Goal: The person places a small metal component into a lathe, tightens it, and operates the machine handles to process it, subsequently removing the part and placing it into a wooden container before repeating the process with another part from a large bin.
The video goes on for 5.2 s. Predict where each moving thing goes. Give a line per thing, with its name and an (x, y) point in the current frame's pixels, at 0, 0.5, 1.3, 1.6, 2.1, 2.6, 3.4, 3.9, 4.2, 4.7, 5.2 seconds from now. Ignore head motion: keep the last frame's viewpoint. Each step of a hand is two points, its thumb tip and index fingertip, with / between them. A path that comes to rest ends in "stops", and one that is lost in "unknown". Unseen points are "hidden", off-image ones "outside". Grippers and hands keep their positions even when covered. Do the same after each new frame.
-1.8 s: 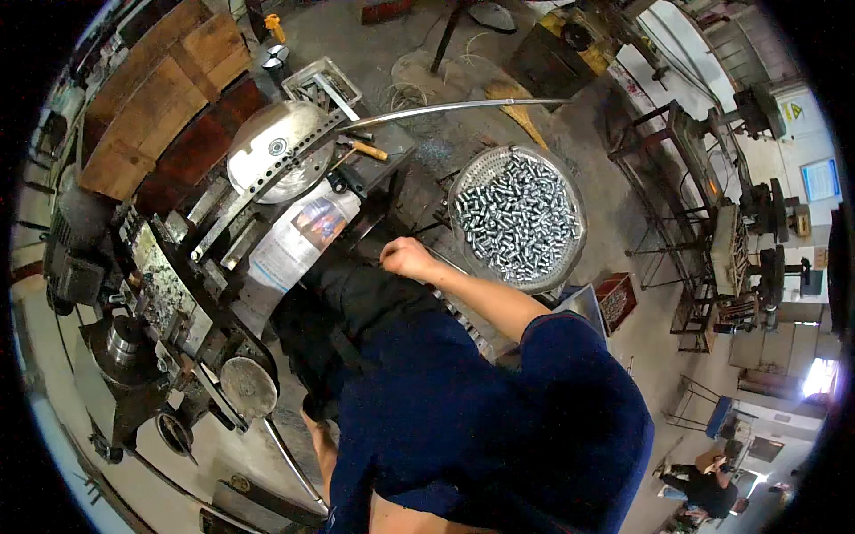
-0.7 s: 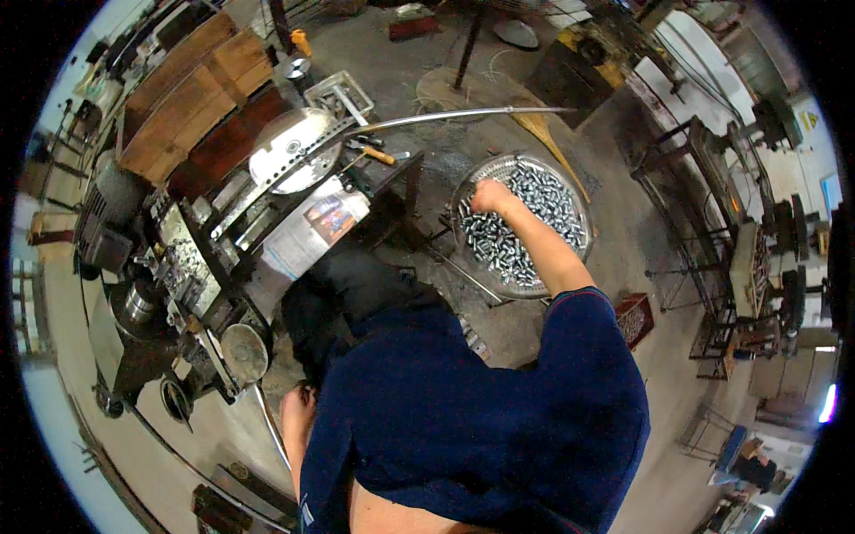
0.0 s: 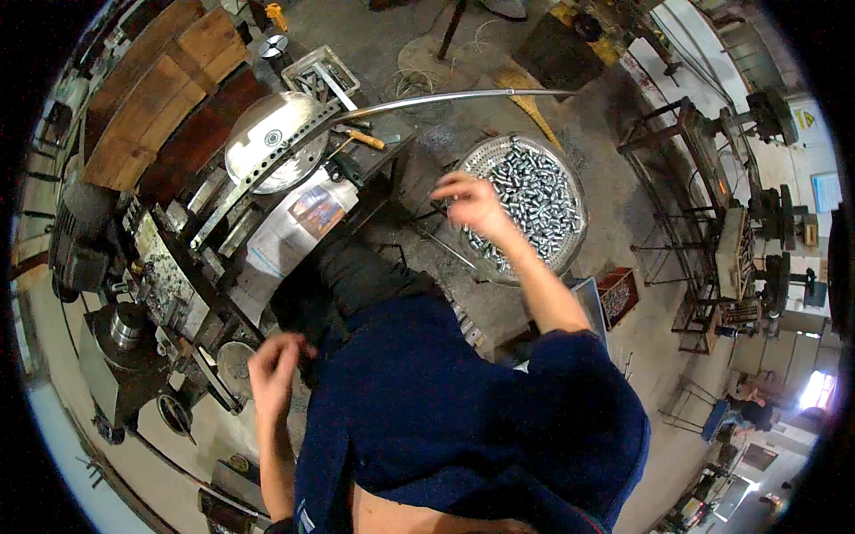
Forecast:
small shiny metal part: (297, 342) (325, 315) (310, 326) (317, 324) (320, 332) (318, 335) (321, 330) (321, 329) (330, 327) (330, 324) (318, 325)
left hand: (294, 345)/(302, 334) (317, 309)/(329, 309) (311, 326)/(319, 315) (314, 327)/(320, 312) (313, 322)/(319, 326) (312, 324)/(318, 329) (313, 322)/(320, 327) (314, 322)/(321, 326) (321, 319)/(328, 322) (322, 316)/(329, 320) (312, 320)/(320, 319)
right hand: (448, 219)/(433, 202) (410, 281)/(398, 265) (500, 181)/(488, 159) (423, 217)/(418, 195) (510, 227)/(512, 216) (513, 200)/(514, 196) (503, 233)/(503, 210) (529, 245)/(528, 227) (523, 223)/(517, 196) (533, 220)/(540, 195) (518, 235)/(516, 217)

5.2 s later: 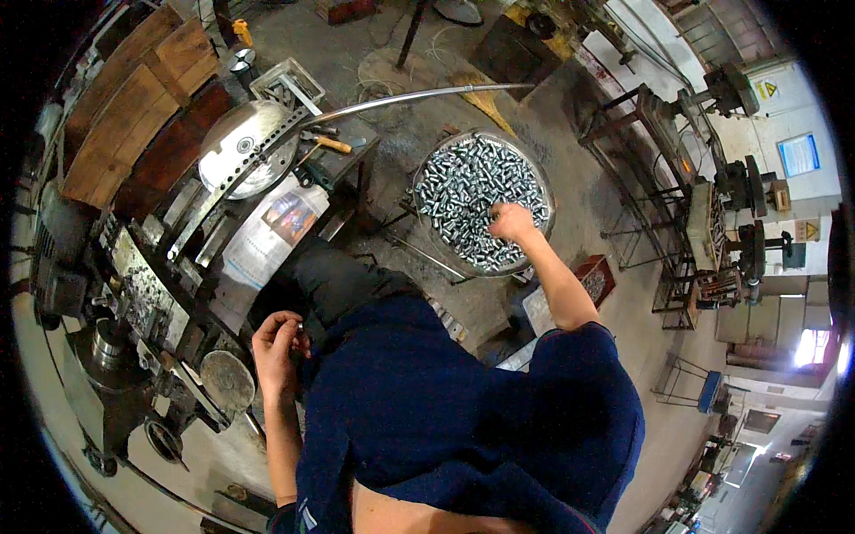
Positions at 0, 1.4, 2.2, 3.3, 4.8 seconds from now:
long steel feed lever on large disc: (421, 93) (421, 93) hidden hidden (397, 101)
long bent chuck clamping lever: (171, 494) (171, 494) (171, 494) (190, 526) (178, 508)
small shiny metal part: (299, 326) (211, 354) (120, 311) (125, 300) (128, 313)
left hand: (293, 320)/(300, 320) (203, 372)/(192, 348) (173, 493)/(158, 492) (238, 529)/(234, 530) (217, 422)/(213, 418)
right hand: (489, 229)/(485, 211) (236, 373)/(220, 393) (132, 322)/(125, 318) (123, 313)/(121, 302) (396, 105)/(386, 91)

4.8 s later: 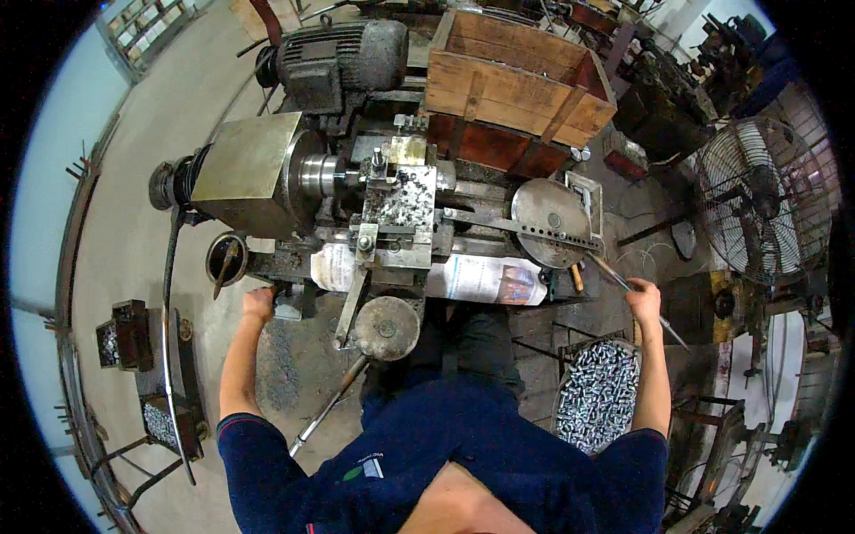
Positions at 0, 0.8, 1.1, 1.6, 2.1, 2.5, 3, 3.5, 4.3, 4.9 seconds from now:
long steel feed lever on large disc: (639, 299) (581, 353) (577, 357) (612, 321) (647, 311) stops
long bent chuck clamping lever: (167, 287) (167, 287) (167, 287) (167, 287) (167, 287) (167, 287) (167, 287) (191, 304) (187, 281) (185, 293)
small shiny metal part: (350, 178) (350, 178) (350, 178) (350, 178) (350, 178) (350, 178) (336, 175) (344, 176) (588, 158) hidden
left hand: (271, 301)/(271, 294) (335, 400)/(340, 386) (332, 399)/(340, 387) (330, 385)/(331, 372) (283, 298)/(270, 292) (287, 302)/(275, 301) (157, 334)/(154, 336) (205, 353)/(205, 373) (196, 329)/(198, 330) (189, 326)/(194, 331)
right hand: (631, 296)/(633, 280) (574, 404)/(581, 402) (564, 407)/(571, 404) (625, 361)/(633, 360) (621, 332)/(636, 310) (604, 281)/(608, 260) (356, 202)/(352, 190) (359, 201)/(357, 188) (589, 173)/(589, 143) (599, 366)/(600, 364)

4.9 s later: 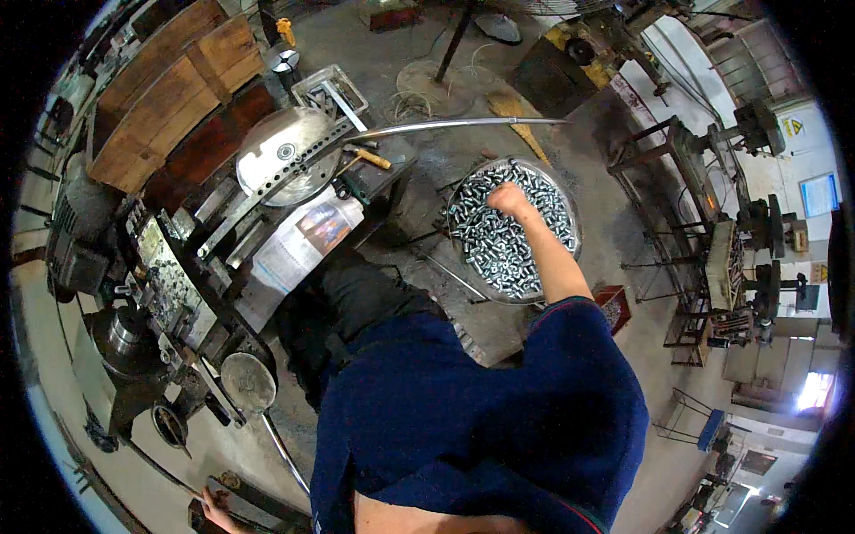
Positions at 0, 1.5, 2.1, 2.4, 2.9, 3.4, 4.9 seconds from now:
long steel feed lever on large disc: (461, 123) (461, 123) (461, 123) (461, 123) hidden hidden (437, 234)
long bent chuck clamping lever: (174, 478) outside outside outside (181, 512) (179, 524) (165, 495)
small shiny metal part: (492, 200) (200, 360) (167, 369) (134, 311) stops
left hand: (202, 491)/(209, 488) (197, 351)/(220, 353) (161, 380)/(171, 373) (179, 494)/(167, 488) (234, 495)/(226, 498) (216, 524)/(211, 523) (302, 438)/(294, 426)
right hand: (492, 201)/(492, 199) (241, 367)/(217, 360) (193, 359)/(178, 359) (155, 308)/(148, 297) (151, 304)/(148, 295) (153, 302)/(148, 296) (474, 274)/(475, 266)

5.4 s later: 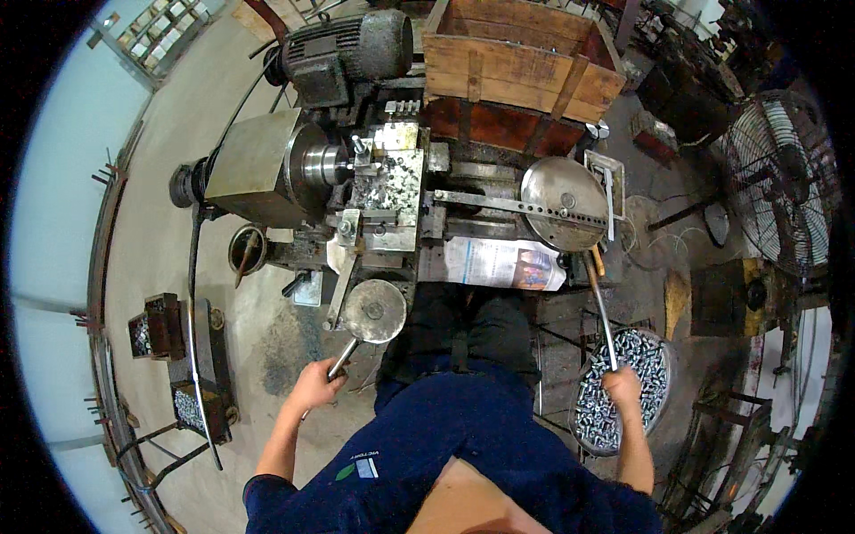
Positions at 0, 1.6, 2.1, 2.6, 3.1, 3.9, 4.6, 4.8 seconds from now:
long steel feed lever on large disc: (607, 330) (659, 295) stops
long bent chuck clamping lever: (191, 294) (191, 294) (201, 297) (199, 283) (202, 274) (196, 271) (198, 322) (198, 322)
small shiny metal part: (350, 166) (350, 166) (323, 164) (464, 46) hidden hidden hidden hidden
small shiny metal part: hidden hidden hidden hidden hidden (624, 339) (431, 273) (418, 268)
left hand: (344, 381)/(346, 367) (240, 297)/(234, 287) (221, 343)/(219, 357) (227, 318)/(226, 320) (214, 307)/(218, 311) (210, 307)/(206, 302) (419, 276)/(421, 282) (408, 276)/(408, 280)
right hand: (607, 376)/(615, 380) (377, 186)/(368, 167) (344, 191)/(341, 178) (465, 65)/(476, 51) (664, 286)/(670, 270) (623, 342)/(628, 342) (442, 329)/(420, 297) (429, 324)/(412, 295)

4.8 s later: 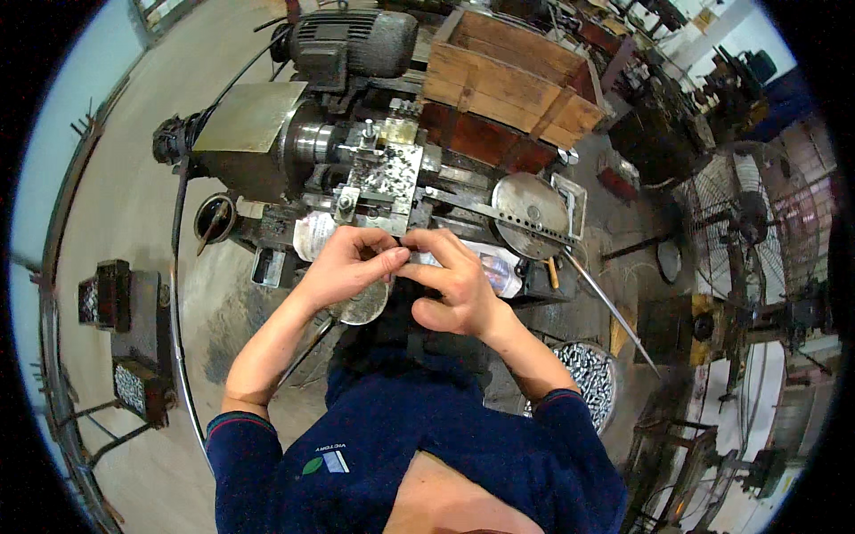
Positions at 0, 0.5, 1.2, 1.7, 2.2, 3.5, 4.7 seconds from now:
long steel feed lever on large disc: (612, 306) (612, 306) hidden hidden hidden (554, 344) (610, 307)
long bent chuck clamping lever: (174, 274) (174, 274) (174, 274) (174, 285) (145, 265) (154, 254) (154, 254)
small shiny metal part: (406, 252) (385, 238) (349, 144) (354, 141) (351, 143) (344, 149) (344, 149)
left hand: (406, 254)/(400, 260) (374, 241)/(367, 250) (161, 287)/(156, 273) (191, 320)/(181, 317) (140, 306)/(137, 298) (295, 336)/(294, 322) (256, 266)/(245, 256)
right hand: (421, 300)/(408, 272) (400, 280)/(375, 259) (358, 164)/(359, 155) (352, 160)/(356, 150) (352, 160)/(354, 150) (546, 389)/(551, 390) (593, 320)/(614, 300)

